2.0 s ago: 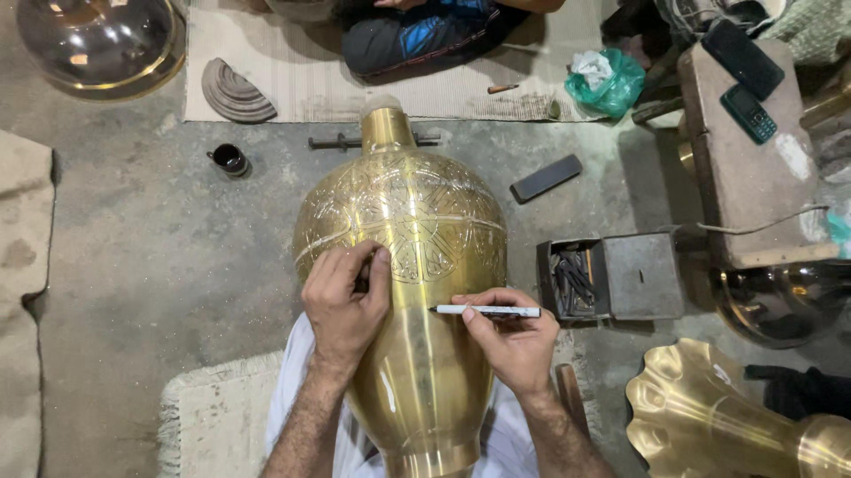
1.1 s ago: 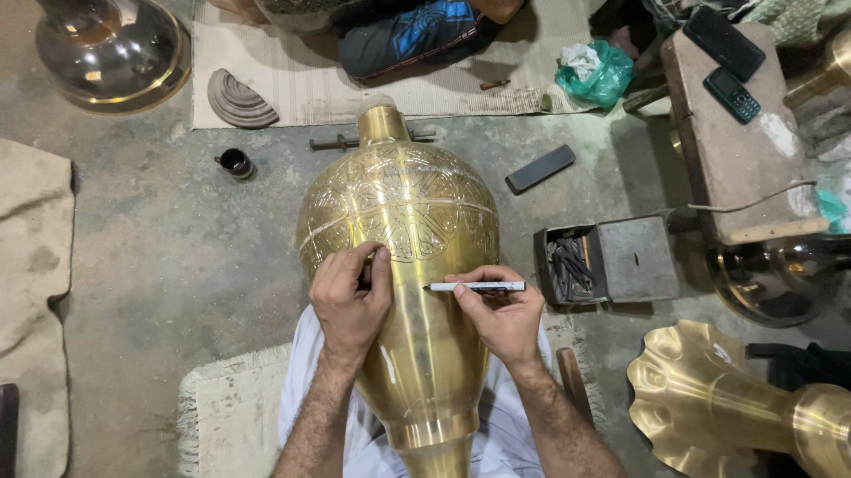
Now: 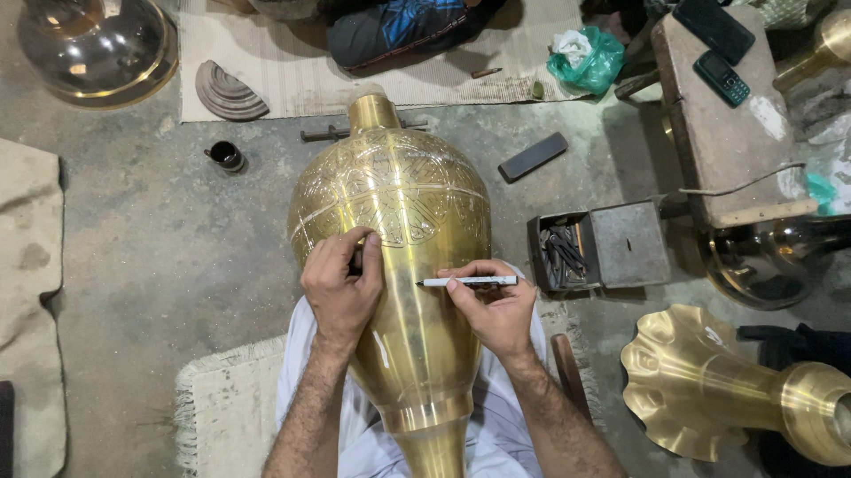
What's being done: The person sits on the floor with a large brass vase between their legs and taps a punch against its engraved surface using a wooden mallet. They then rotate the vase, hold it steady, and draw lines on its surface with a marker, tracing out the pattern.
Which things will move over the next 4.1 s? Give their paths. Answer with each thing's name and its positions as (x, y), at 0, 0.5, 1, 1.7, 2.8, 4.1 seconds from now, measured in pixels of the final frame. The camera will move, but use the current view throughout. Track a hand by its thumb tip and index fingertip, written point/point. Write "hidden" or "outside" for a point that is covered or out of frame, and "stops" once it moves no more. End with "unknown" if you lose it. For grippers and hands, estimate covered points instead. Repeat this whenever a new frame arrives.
white marker pen: (467, 281) (467, 285) (469, 294) (471, 304) (472, 306) (472, 318)
left hand: (374, 237)/(367, 232) (373, 237)/(366, 232) (373, 236)/(367, 232) (372, 236)/(366, 232) (376, 265)/(370, 260) (374, 264)/(368, 258)
right hand: (454, 282)/(458, 274) (455, 287)/(458, 278) (456, 295)/(459, 286) (458, 305)/(462, 295) (460, 306)/(463, 298) (460, 320)/(464, 310)

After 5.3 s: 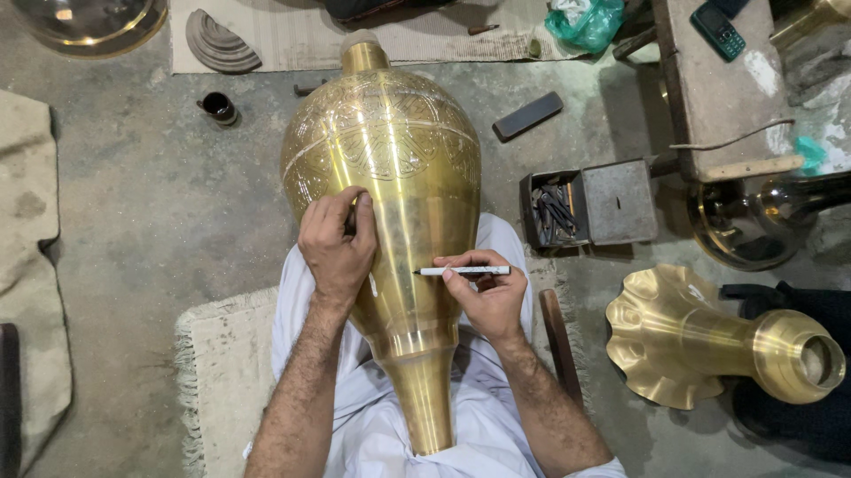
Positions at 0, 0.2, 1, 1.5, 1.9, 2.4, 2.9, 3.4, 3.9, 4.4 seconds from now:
white marker pen: (461, 271) (462, 266) (464, 277) (465, 288) (468, 294) (466, 292) (466, 299) (467, 303) (466, 302) (466, 312)
left hand: (364, 198)/(359, 192) (365, 197)/(358, 191) (365, 197)/(359, 193) (364, 198)/(358, 193) (365, 220)/(360, 214) (365, 231)/(361, 225) stops
right hand: (450, 272)/(454, 262) (450, 268)/(453, 259) (451, 280)/(455, 270) (452, 289)/(456, 280) (454, 294)/(457, 286) (454, 294)/(458, 284) (454, 301)/(458, 294) (455, 304)/(459, 297) (454, 304)/(459, 294) (455, 313)/(458, 305)

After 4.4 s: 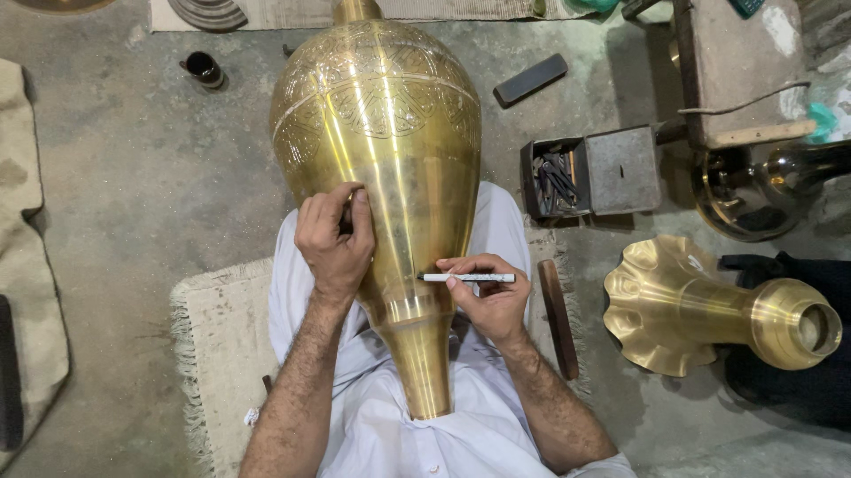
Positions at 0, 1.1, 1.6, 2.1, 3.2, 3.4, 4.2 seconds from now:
white marker pen: (465, 278) (502, 268) (499, 259) (475, 281) (521, 253) (528, 245) (515, 147)
left hand: (360, 192)/(356, 187) (360, 193)/(355, 186) (359, 195)/(354, 188) (358, 197)/(353, 190) (356, 192)/(351, 188) (356, 193)/(351, 188) (266, 125)/(266, 122)
right hand: (454, 278)/(457, 270) (491, 271)/(494, 263) (499, 262)/(491, 249) (474, 288)/(463, 272) (517, 258)/(507, 234) (529, 250)/(516, 223) (518, 133)/(507, 117)

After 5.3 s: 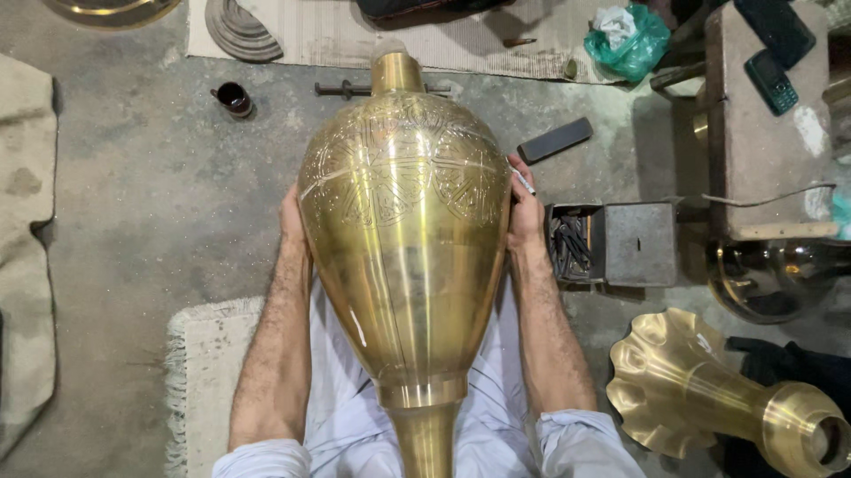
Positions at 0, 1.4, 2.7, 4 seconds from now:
white marker pen: (521, 179) (485, 196) (482, 203) (498, 221)
left hand: (300, 157)/(328, 150) (331, 212)/(326, 209) stops
right hand: (514, 166)/(507, 146) (478, 196)/(478, 188) (472, 202)/(474, 196) (489, 223)/(490, 212)

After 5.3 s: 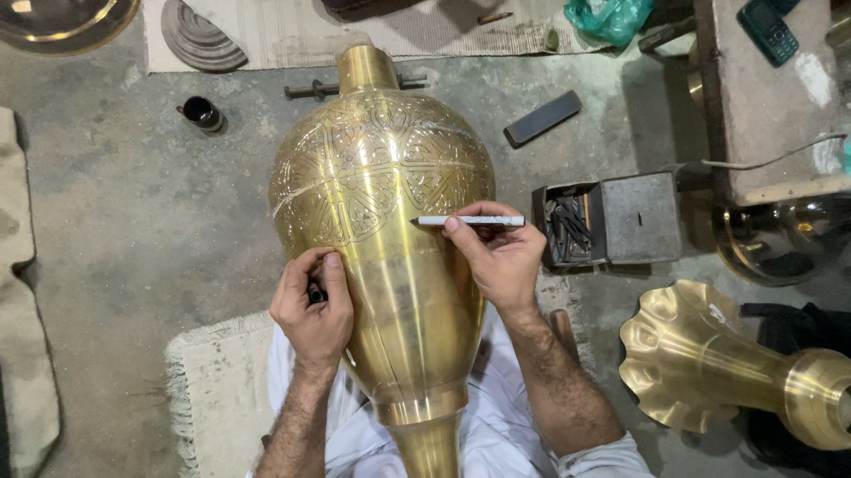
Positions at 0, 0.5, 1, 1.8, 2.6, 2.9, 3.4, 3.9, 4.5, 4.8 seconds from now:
white marker pen: (468, 220) (468, 224) (468, 225) (469, 232) (468, 233) (468, 230) (469, 239) (471, 246) (472, 251) (473, 256)
right hand: (454, 223)/(459, 214) (455, 225)/(461, 218) (453, 226)/(459, 218) (454, 234)/(461, 226) (454, 235)/(459, 227) (454, 233)/(459, 224) (455, 239)/(461, 232) (456, 247)/(460, 239) (457, 252)/(461, 243) (458, 255)/(462, 246)

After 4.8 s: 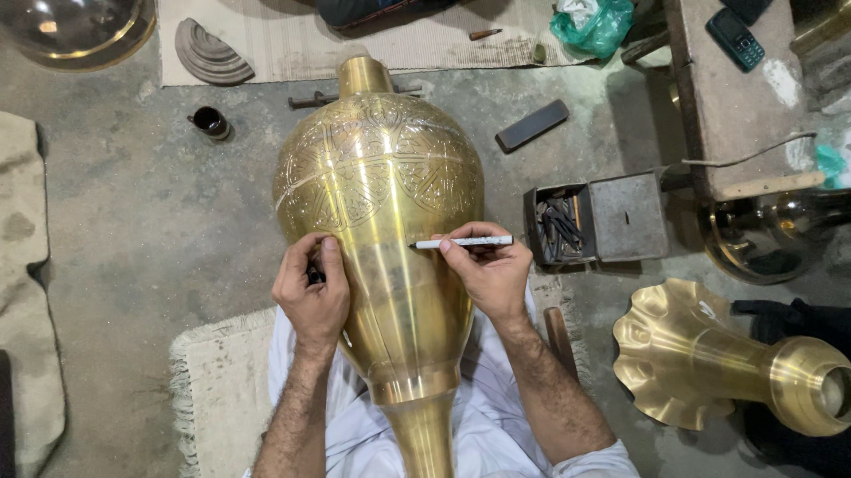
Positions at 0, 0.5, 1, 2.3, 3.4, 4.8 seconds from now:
white marker pen: (461, 243) (461, 243) (463, 254) (481, 273) (468, 275) (469, 290)
right hand: (448, 243)/(452, 235) (448, 244)/(452, 237) (450, 254)/(453, 247) (468, 274)/(470, 267) (456, 276)/(460, 270) (457, 292)/(461, 283)

